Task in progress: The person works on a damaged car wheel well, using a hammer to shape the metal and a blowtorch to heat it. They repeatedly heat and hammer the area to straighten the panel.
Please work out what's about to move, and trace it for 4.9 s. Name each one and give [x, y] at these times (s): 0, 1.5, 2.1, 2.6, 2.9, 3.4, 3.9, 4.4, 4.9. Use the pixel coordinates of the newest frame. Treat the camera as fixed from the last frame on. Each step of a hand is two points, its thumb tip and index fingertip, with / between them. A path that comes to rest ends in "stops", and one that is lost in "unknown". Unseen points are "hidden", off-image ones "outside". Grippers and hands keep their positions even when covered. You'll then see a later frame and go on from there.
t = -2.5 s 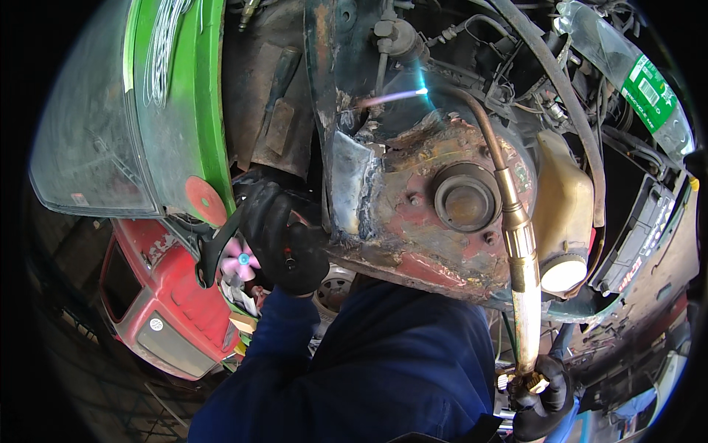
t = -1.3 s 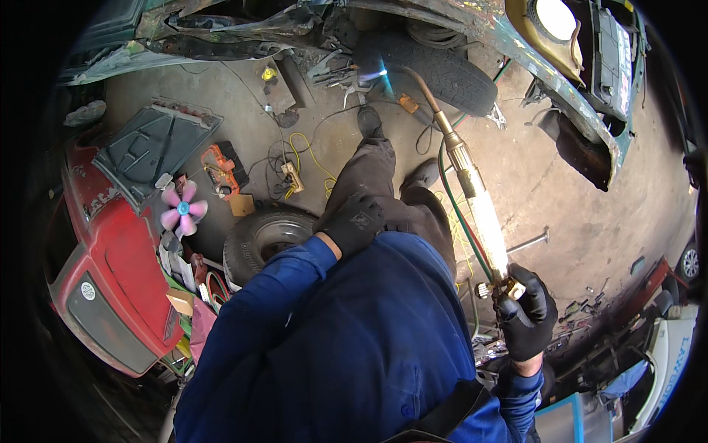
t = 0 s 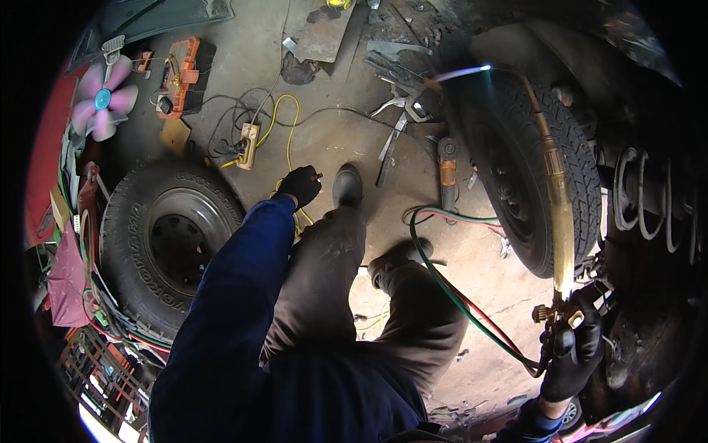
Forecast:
brass blowtorch with red and green hoses: [560, 205] [563, 185] [632, 183] [604, 179] [611, 194] [608, 200] [601, 202] stops
amber-framed safety glasses: hidden hidden hidden [400, 376] [438, 356] [412, 256] [422, 262] [442, 284] [460, 285]
small orange lighter: [316, 176] [340, 132] stops
left hand: [318, 183]/[313, 180] [245, 436]/[248, 430] [278, 404]/[286, 402] [282, 308]/[271, 297] [337, 290]/[330, 276] [356, 265]/[351, 253] [370, 270]/[375, 262] [414, 284]/[423, 274] [445, 285]/[450, 268]
right hand: [567, 332]/[574, 296] [561, 250]/[565, 233] [633, 234]/[641, 220] [615, 227]/[619, 212] [617, 236]/[615, 223] [609, 229]/[616, 209] [586, 290]/[604, 285] [456, 285]/[459, 271] [482, 306]/[479, 297]

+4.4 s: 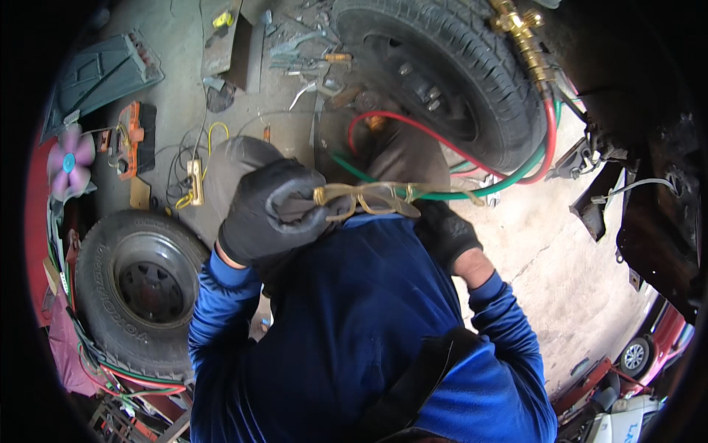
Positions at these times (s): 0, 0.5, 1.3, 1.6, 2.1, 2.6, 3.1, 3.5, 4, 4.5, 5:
amber-framed safety glasses: [360, 199] [402, 204] [430, 202] [430, 203] [427, 206] [429, 214] [423, 216] [423, 189] [422, 186] [407, 192] [380, 205]
left hand: [321, 212]/[319, 186] [379, 211]/[376, 185] [431, 217]/[424, 200] [434, 220]/[430, 207] [434, 221]/[429, 207] [430, 225]/[430, 205] [427, 212]/[424, 196] [429, 197]/[421, 193] [422, 174]/[415, 181] [391, 172]/[390, 178] [366, 186]/[358, 185]
right hand: [421, 230]/[418, 211] [467, 242]/[459, 233] [452, 237]/[447, 224] [437, 212]/[436, 208] [431, 221]/[429, 220] [445, 225]/[445, 224] [445, 226]/[445, 221] [444, 217]/[448, 214] [453, 218]/[457, 214] [474, 208]/[476, 201] [481, 200]/[474, 170]

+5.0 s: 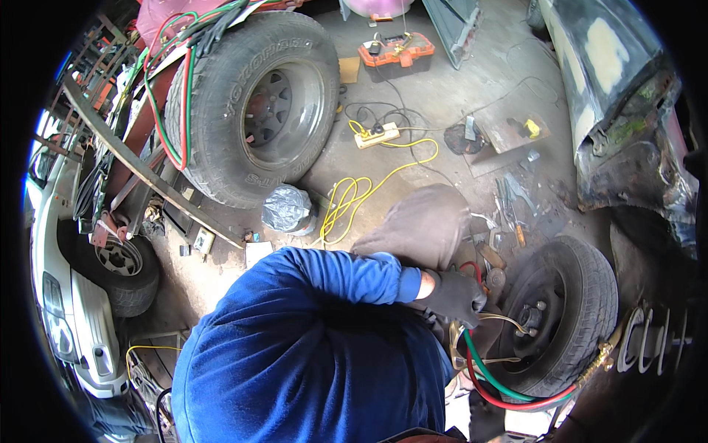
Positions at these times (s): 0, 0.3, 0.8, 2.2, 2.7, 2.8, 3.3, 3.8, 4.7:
brass blowtorch with red and green hoses: [612, 341] [610, 343] [615, 336] [593, 357] [588, 352] [591, 351] [591, 347] [593, 352] hidden
amber-framed safety glasses: [459, 339] [454, 350] [447, 341] [422, 331] [373, 337] [369, 346] [348, 306] [361, 230] [346, 75]
left hand: [472, 326]/[465, 316] [470, 332]/[463, 322] [457, 320]/[453, 308] [450, 329]/[450, 313] [397, 317]/[382, 297] [389, 330]/[376, 309] [365, 287]/[359, 266] [358, 196]/[344, 183] [312, 62]/[312, 70]
right hand: [474, 397]/[491, 382] [528, 392]/[525, 388] [518, 428]/[523, 420] [497, 432]/[507, 422] [493, 411]/[489, 412] [499, 407]/[491, 409] [500, 417]/[499, 419] [546, 394]/[549, 412] [494, 194]/[500, 190]

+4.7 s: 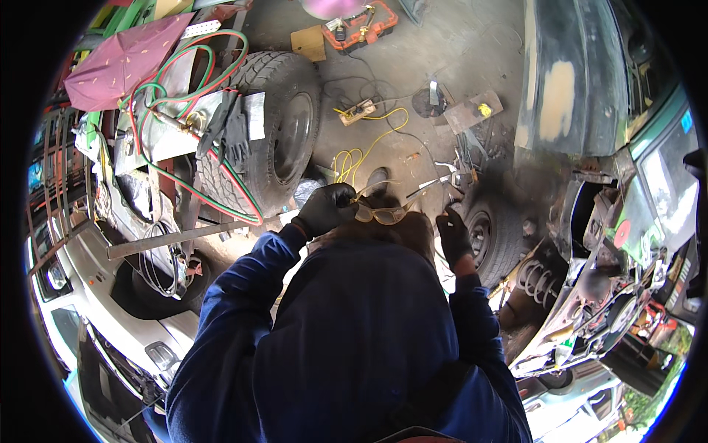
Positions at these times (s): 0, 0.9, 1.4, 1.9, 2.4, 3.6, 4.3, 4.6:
amber-framed safety glasses: [375, 214] [427, 129] [407, 89] [359, 85] [391, 93] [424, 132] [401, 72] [367, 65]
left hand: [356, 207]/[352, 200] [391, 122]/[388, 124] [343, 97]/[339, 92] [229, 97]/[215, 87] [249, 109]/[238, 98] [253, 119]/[247, 115] [257, 90]/[244, 85] [258, 82]/[247, 81]
right hand: [438, 223]/[443, 212] [457, 113]/[447, 117] [425, 66]/[427, 71] [373, 57]/[387, 62] [398, 69]/[412, 71] [446, 112]/[438, 112] [398, 43]/[397, 48] [358, 39]/[362, 42]

